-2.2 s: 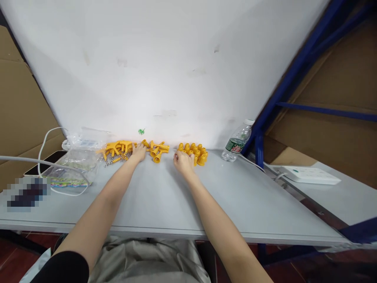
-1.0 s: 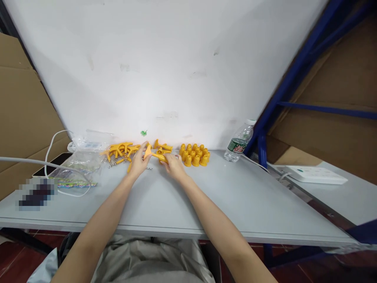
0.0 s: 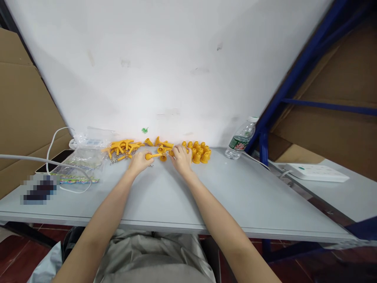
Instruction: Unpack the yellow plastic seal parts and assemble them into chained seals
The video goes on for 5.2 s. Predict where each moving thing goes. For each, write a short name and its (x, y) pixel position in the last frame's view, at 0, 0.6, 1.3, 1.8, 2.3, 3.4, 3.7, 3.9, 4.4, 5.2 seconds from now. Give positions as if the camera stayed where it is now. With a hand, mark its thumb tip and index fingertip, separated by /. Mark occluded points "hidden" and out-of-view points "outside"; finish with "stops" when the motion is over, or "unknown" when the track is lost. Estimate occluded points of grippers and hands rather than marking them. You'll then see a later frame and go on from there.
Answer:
yellow T-handle with metal spiral: (151, 156) (137, 148) hidden hidden hidden hidden hidden hidden hidden hidden
yellow bell-shaped plastic sleeve: (172, 153) (182, 155) stops
yellow T-handle with metal spiral: (137, 165) (137, 165) (136, 163) (144, 157) (144, 149) (145, 150) (145, 150) (145, 150) (145, 150) hidden
yellow T-handle with metal spiral: hidden hidden hidden hidden hidden (152, 143) (152, 138) (156, 137) (155, 142) (154, 149)
yellow bell-shaped plastic sleeve: (148, 142) (148, 142) (148, 142) (148, 142) (148, 142) (149, 137) (147, 130) (150, 127) (165, 155) (164, 153)
left hand: (151, 159)/(151, 155) (138, 151)/(138, 145) (130, 150)/(132, 142) (133, 149)/(131, 145) (136, 148)/(137, 143) (145, 138)/(149, 134) (141, 130)/(147, 128) (147, 131)/(152, 131) (161, 160)/(164, 157) (153, 155)/(156, 146)
right hand: (171, 153)/(170, 151) (180, 155)/(180, 153) (154, 165)/(153, 163) (154, 163)/(154, 164) (142, 160)/(142, 159) (163, 159)/(160, 160) (164, 158)/(160, 159) (163, 150)/(158, 154) (165, 145)/(159, 153) (164, 154)/(161, 151)

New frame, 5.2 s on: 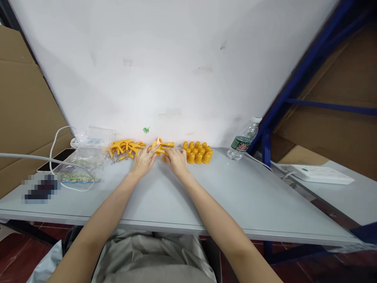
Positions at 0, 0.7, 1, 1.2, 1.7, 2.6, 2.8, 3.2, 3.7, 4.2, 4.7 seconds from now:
yellow T-handle with metal spiral: (156, 149) (153, 156) (152, 157) (152, 155) (152, 156) (138, 151) (137, 151) (138, 147) (131, 144) (133, 142) (136, 140)
yellow bell-shaped plastic sleeve: (166, 153) (163, 155) (163, 154) (164, 155) (164, 154) (188, 149) (191, 148) (195, 153) (210, 156) (213, 158) (214, 159)
left hand: (154, 155)/(158, 146) (151, 159)/(152, 153) (152, 160)/(153, 154) (150, 157)/(152, 149) (151, 157)/(153, 152) (138, 151)/(139, 148) (137, 151)/(139, 149) (143, 154)/(138, 140) (137, 150)/(136, 141) (137, 150)/(138, 143) (138, 148)/(142, 144)
right hand: (165, 155)/(163, 151) (164, 156)/(161, 156) (165, 155)/(161, 155) (164, 156)/(160, 153) (168, 153)/(164, 152) (186, 150)/(187, 149) (189, 149)/(190, 149) (194, 155)/(195, 154) (211, 157)/(213, 155) (215, 160)/(215, 159) (207, 146)/(207, 142)

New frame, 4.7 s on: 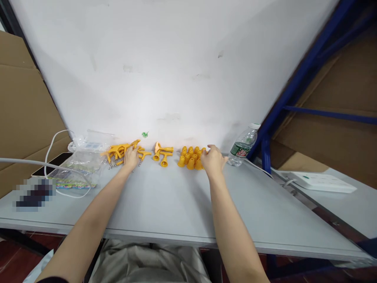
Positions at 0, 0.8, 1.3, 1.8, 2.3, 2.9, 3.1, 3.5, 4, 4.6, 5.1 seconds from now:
yellow T-handle with metal spiral: (168, 149) hidden hidden (154, 149) (152, 160) (150, 157) (151, 159) (152, 160) (140, 155) (133, 153) (132, 147)
yellow bell-shaped plastic sleeve: (158, 148) (158, 147) (158, 146) (166, 148) (164, 158) (161, 160) (163, 158) (164, 158) (177, 154) (188, 169) (187, 168)
left hand: (137, 153)/(141, 148) (144, 156)/(147, 156) (148, 153)/(151, 146) (153, 151)/(154, 145) (151, 161)/(151, 155) (147, 160)/(150, 154) (149, 160)/(151, 155) (150, 162)/(152, 157) (141, 157)/(141, 153) (137, 155)/(136, 152) (141, 153)/(136, 144)
right hand: (206, 152)/(206, 147) (167, 153)/(165, 150) (167, 149)/(165, 146) (170, 148)/(165, 147) (166, 160)/(163, 157) (163, 162)/(158, 158) (167, 160)/(162, 157) (168, 159)/(163, 155) (179, 157)/(175, 153) (188, 165)/(187, 163) (184, 161)/(185, 158)

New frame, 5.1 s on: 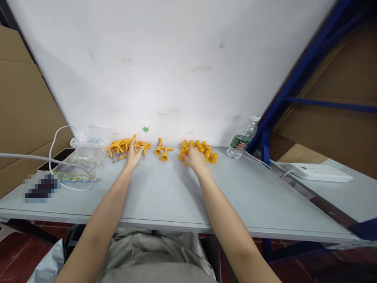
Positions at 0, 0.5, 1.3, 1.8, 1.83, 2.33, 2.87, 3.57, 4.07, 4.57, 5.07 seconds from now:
yellow T-handle with metal spiral: (160, 142) (160, 142) (152, 137) (149, 148) (149, 148) (148, 150) (148, 150) (138, 148) (138, 146) (141, 139) (142, 141)
yellow bell-shaped plastic sleeve: (158, 151) (158, 151) (161, 147) (161, 149) (162, 149) (161, 151) (162, 151) (183, 157) (197, 162) stops
left hand: (142, 147)/(137, 139) (146, 155)/(143, 146) (147, 152)/(147, 143) (148, 151)/(149, 145) (148, 151)/(150, 145) (148, 151)/(149, 145) (148, 152)/(149, 146) (140, 147)/(140, 145) (138, 151)/(139, 141) (144, 147)/(146, 141) (146, 150)/(148, 143)
right hand: (185, 155)/(185, 151) (159, 154)/(159, 149) (162, 152)/(160, 148) (169, 153)/(160, 151) (169, 153)/(160, 152) (162, 153)/(158, 149) (163, 152)/(159, 150) unknown

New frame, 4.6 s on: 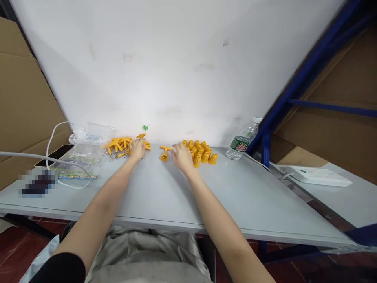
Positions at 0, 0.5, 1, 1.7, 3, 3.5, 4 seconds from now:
yellow T-handle with metal spiral: (166, 149) (166, 150) (164, 149) (149, 150) (149, 152) (152, 157) (150, 152)
yellow bell-shaped plastic sleeve: (164, 157) (169, 157) (173, 155) (162, 152) (164, 152) (164, 150) (170, 149)
left hand: (143, 145)/(145, 140) (145, 148)/(147, 142) (144, 147)/(142, 141) (147, 151)/(151, 144) (152, 155)/(151, 151) (157, 158)/(154, 157) (153, 155)/(151, 153)
right hand: (172, 150)/(172, 147) (168, 158)/(168, 155) (172, 156)/(171, 155) (162, 155)/(159, 149) (164, 152)/(161, 152) (166, 151)/(162, 150) (170, 149)/(168, 147)

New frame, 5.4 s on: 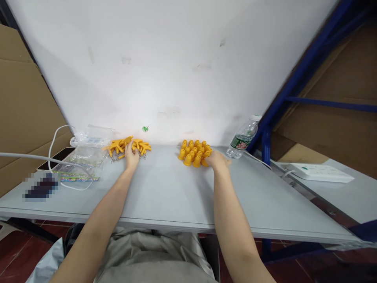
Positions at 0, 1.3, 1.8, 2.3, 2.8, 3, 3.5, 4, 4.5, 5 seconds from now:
yellow bell-shaped plastic sleeve: (182, 154) (182, 154) (181, 158) (174, 157) (168, 158) (167, 157) (165, 155) (167, 154) (167, 152) (167, 151)
left hand: (135, 149)/(134, 140) (146, 158)/(150, 154) (143, 147)/(139, 140) (143, 144)/(138, 143) (145, 144)/(141, 144) (145, 144)/(142, 143) (148, 145)/(143, 143) (155, 155)/(153, 147) (150, 156)/(152, 150) (151, 155)/(152, 150)
right hand: (201, 155)/(204, 153) (188, 153)/(189, 156) (182, 155)/(178, 156) (171, 160)/(173, 158) (170, 161)/(167, 156) (169, 160)/(166, 157) (167, 158)/(164, 153) (167, 155)/(168, 149) (168, 153)/(168, 154) (169, 148)/(169, 153)

